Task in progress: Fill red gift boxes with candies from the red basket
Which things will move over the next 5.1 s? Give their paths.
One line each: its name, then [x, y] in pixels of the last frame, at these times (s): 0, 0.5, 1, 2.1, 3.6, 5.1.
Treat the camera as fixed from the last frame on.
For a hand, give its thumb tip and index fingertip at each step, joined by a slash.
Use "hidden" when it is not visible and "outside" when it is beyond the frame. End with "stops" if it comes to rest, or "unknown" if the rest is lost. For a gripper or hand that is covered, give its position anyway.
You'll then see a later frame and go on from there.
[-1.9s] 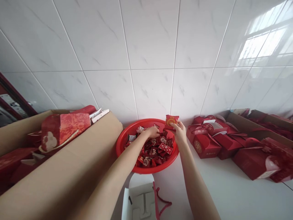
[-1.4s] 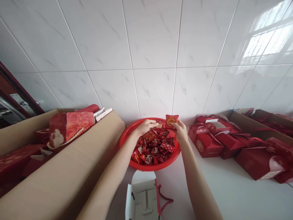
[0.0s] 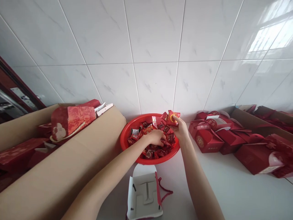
left hand: [163, 146]/[164, 144] [152, 136]/[150, 135] [151, 129]/[153, 124] [165, 149]/[168, 141] [152, 124]/[148, 129] unknown

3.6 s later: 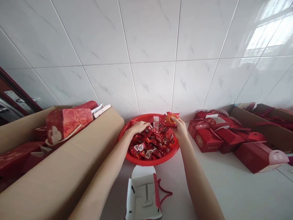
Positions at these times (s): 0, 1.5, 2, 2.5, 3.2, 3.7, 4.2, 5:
small white and red candy: hidden hidden hidden hidden hidden hidden [153, 127] [162, 118]

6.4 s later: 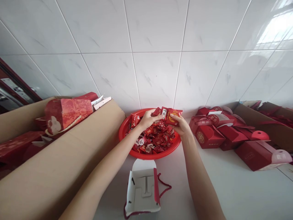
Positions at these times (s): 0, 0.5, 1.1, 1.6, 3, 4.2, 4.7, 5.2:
red gift box with cord handles: [143, 189] [143, 189] [143, 189] [143, 189] [146, 191] [148, 194] stops
bunch of red candy packets: [174, 116] [175, 115] [175, 116] [176, 116] [166, 150] [147, 175] [143, 164] [142, 180]
small white and red candy: [164, 113] [168, 112] [168, 112] [168, 112] [151, 162] [144, 188] hidden hidden
left hand: [167, 116]/[163, 114] [163, 126]/[166, 123] [160, 135]/[164, 132] [160, 137]/[160, 137] [136, 173]/[139, 171] [121, 183]/[136, 169] [122, 184]/[132, 173] [123, 186]/[136, 171]
right hand: [169, 115]/[170, 113] [170, 114]/[172, 113] [170, 114]/[172, 113] [170, 114]/[172, 113] [158, 162]/[155, 154] [148, 185]/[144, 187] [140, 165]/[145, 161] [144, 179]/[140, 178]

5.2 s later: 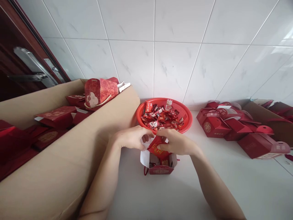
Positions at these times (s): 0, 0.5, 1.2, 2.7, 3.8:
red gift box with cord handles: [160, 161] [161, 161] [160, 161] [160, 160] [166, 166]
bunch of red candy packets: [159, 147] [165, 153] [160, 156] [160, 157] hidden
left hand: [144, 150]/[153, 142] [143, 150]/[152, 141] [143, 151]/[153, 141] [148, 141]/[154, 142] [158, 159]/[162, 147]
right hand: [160, 146]/[158, 146] [167, 149]/[163, 150] [167, 150]/[163, 156] [177, 145]/[173, 142] [173, 160]/[174, 157]

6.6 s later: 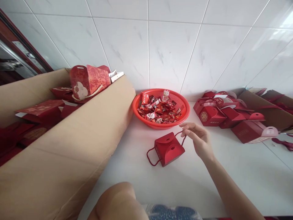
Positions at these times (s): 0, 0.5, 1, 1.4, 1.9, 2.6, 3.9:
red gift box with cord handles: [169, 149] [165, 148] [166, 149] [166, 145] [178, 154] [194, 147] [240, 129]
right hand: [185, 129]/[184, 131] [157, 168]/[155, 161] [164, 152]/[164, 154] [161, 158]/[158, 163] [183, 138]/[185, 141] [196, 142]/[199, 139] [250, 118]/[251, 117]

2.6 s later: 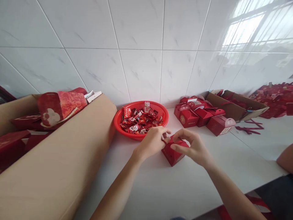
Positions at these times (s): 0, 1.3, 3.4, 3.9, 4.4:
red gift box with cord handles: [174, 150] [210, 126] [211, 128] stops
red gift box with gold emblem: hidden hidden hidden [99, 131] [118, 143]
left hand: [167, 140]/[172, 137] [162, 137]/[166, 132] unknown
right hand: [171, 145]/[174, 142] [214, 115]/[214, 114] [172, 144]/[171, 147] [173, 144]/[171, 147] [172, 149]/[166, 140]

